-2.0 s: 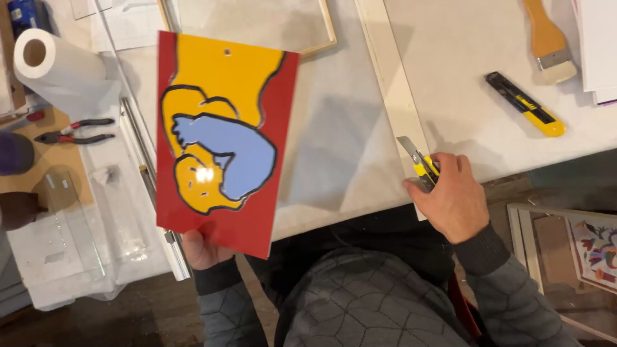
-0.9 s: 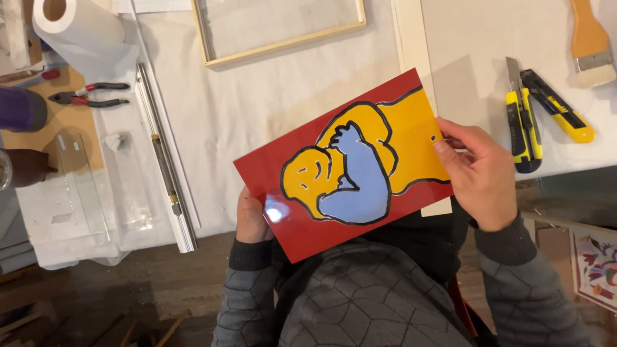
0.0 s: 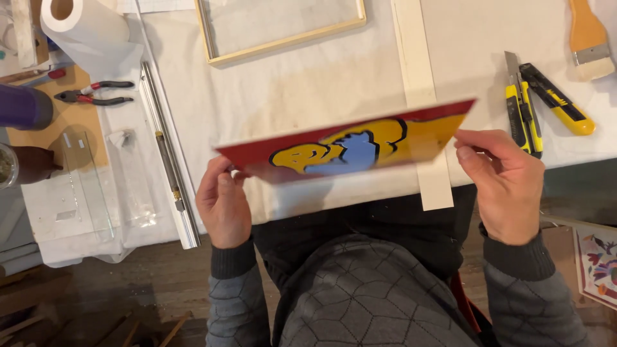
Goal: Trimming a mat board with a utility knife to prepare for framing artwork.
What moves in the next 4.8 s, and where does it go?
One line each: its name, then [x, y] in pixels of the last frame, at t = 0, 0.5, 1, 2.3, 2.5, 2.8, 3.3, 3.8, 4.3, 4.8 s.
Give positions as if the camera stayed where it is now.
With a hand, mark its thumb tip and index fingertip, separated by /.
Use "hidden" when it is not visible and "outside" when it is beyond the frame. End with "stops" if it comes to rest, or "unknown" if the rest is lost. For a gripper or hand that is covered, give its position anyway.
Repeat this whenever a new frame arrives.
red artwork board with yellow and blue figure and white back: [345, 147] [325, 169] [295, 187] [345, 115] [348, 114] [355, 117] [380, 99] [418, 113] [492, 151] [453, 138]
left hand: [225, 175]/[230, 160] [203, 185]/[199, 166] [255, 176]/[251, 125] [320, 169]/[316, 95] [322, 169]/[320, 93] [334, 171]/[328, 94] [383, 197]/[384, 111] [457, 225]/[460, 125] [368, 142]/[344, 98] [357, 167]/[328, 129]
right hand: [462, 152]/[460, 135] [443, 154]/[429, 138] [355, 168]/[320, 169] [415, 98]/[424, 82] [419, 91]/[423, 92] [436, 87]/[442, 90] [534, 250]/[539, 245] [509, 129]/[489, 78] [583, 83]/[578, 45] unknown

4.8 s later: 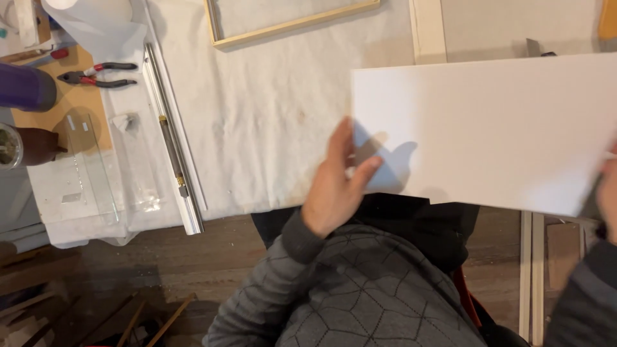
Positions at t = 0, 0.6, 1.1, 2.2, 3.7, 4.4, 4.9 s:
red artwork board with yellow and blue figure and white back: [477, 132] [351, 139] [354, 136] [346, 127] stops
large black and yellow utility knife with extended blade: [534, 50] [534, 50] [534, 50] [534, 50] [451, 110] stops
left hand: [374, 160]/[344, 120] [272, 155]/[265, 145] [277, 158]/[266, 145] [420, 157]/[418, 104] [416, 161]/[420, 94] stops

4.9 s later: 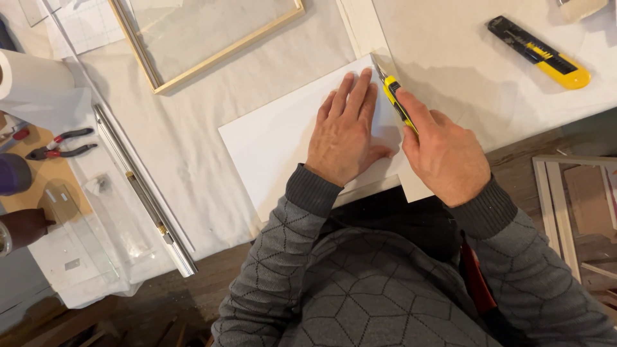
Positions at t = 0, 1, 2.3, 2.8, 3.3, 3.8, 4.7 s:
large black and yellow utility knife with extended blade: [397, 99] [405, 114] [421, 153] [432, 183] [439, 206] stops
right hand: [404, 131]/[403, 89] [413, 146]/[411, 104] [429, 187]/[427, 143] [440, 216]/[438, 175] [445, 240]/[445, 198] [446, 243]/[446, 200] [444, 248]/[444, 205]

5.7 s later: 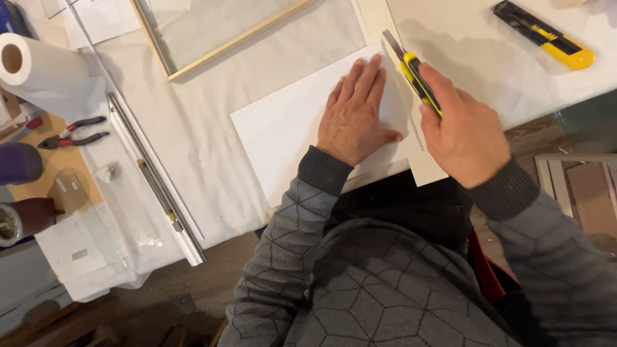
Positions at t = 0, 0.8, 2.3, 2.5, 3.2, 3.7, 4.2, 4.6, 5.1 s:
large black and yellow utility knife with extended blade: [419, 83] [393, 76] [450, 155] [445, 157] [434, 115] [464, 56] [483, 60] stops
thin white mat board sliver: [409, 114] [409, 114] [409, 114] [409, 114] [409, 114] [469, 57] [490, 6] [490, 6] [466, 99]
right hand: [424, 111]/[426, 68] [413, 113]/[413, 73] [461, 184]/[461, 145] [456, 186]/[455, 146] [453, 143]/[452, 104] [474, 89]/[482, 44] [441, 74]/[430, 51] [440, 79]/[439, 73] [482, 107]/[466, 105]

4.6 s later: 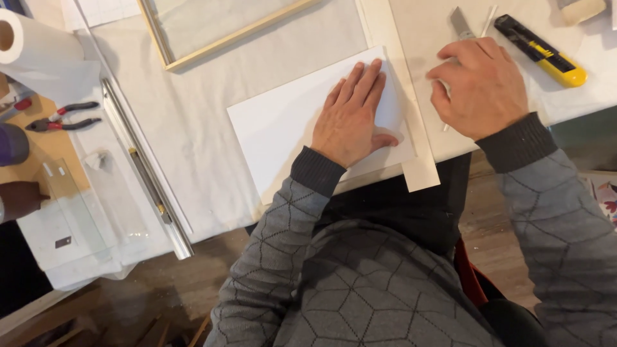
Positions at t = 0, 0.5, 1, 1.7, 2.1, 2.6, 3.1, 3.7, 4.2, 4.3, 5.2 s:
red artwork board with yellow and blue figure and white back: [311, 126] [311, 126] [311, 126] [318, 133] [321, 100] [328, 134] [315, 143] [313, 162] [314, 179] [310, 165] [306, 144]
wide brush with orange wooden handle: [582, 8] [582, 8] [582, 8] [582, 8] [582, 8] [582, 8] [582, 8] [582, 8] [582, 8] [582, 8] [521, 67]
thin white mat board sliver: [487, 26] [458, 113] hidden hidden hidden hidden hidden hidden hidden hidden hidden
left hand: [396, 147]/[379, 76] [396, 148]/[377, 78] [395, 146]/[375, 77] [261, 178]/[241, 163] [214, 173]/[219, 154] [215, 176]/[217, 160] [201, 184]/[220, 168] [182, 196]/[206, 174] [158, 218]/[189, 187] [176, 208]/[203, 182] [205, 199]/[225, 177]
right hand: [434, 93]/[433, 87] [473, 122]/[458, 119] [502, 260]/[496, 256] [400, 137]/[400, 118] [426, 121]/[433, 97] [447, 113]/[438, 94] [440, 127]/[435, 107] [465, 162]/[458, 142] [490, 190]/[488, 166] [477, 139]/[476, 114] [528, 61]/[538, 46]

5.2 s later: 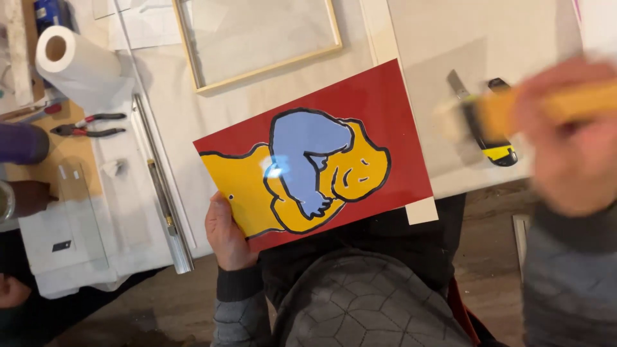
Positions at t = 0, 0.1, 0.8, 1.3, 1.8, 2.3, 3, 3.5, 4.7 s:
red artwork board with yellow and blue figure and white back: [316, 159] [317, 156] [315, 157] [339, 135] [373, 131] [376, 133] [380, 137] [383, 140] [341, 166]
slim black utility knife with yellow end: [500, 86] [500, 86] [500, 86] [431, 92] [169, 264] [170, 263] [174, 260] [202, 216] [199, 222]
wide brush with orange wooden handle: [516, 111] [439, 161] [537, 36] stops
left hand: [214, 199]/[235, 181] [215, 197]/[237, 180] [214, 198]/[235, 183] [249, 174]/[266, 164] [268, 170]/[284, 157] [268, 169]/[286, 156] [271, 169]/[290, 158] [279, 169]/[291, 157] [237, 190]/[255, 176]
right hand: [520, 108]/[529, 97] [454, 145]/[458, 134] [532, 104]/[550, 100] [432, 136]/[405, 139] [180, 278]/[189, 275] [180, 270]/[192, 270] [182, 267]/[193, 270] [193, 234]/[213, 206] [453, 159]/[452, 145]

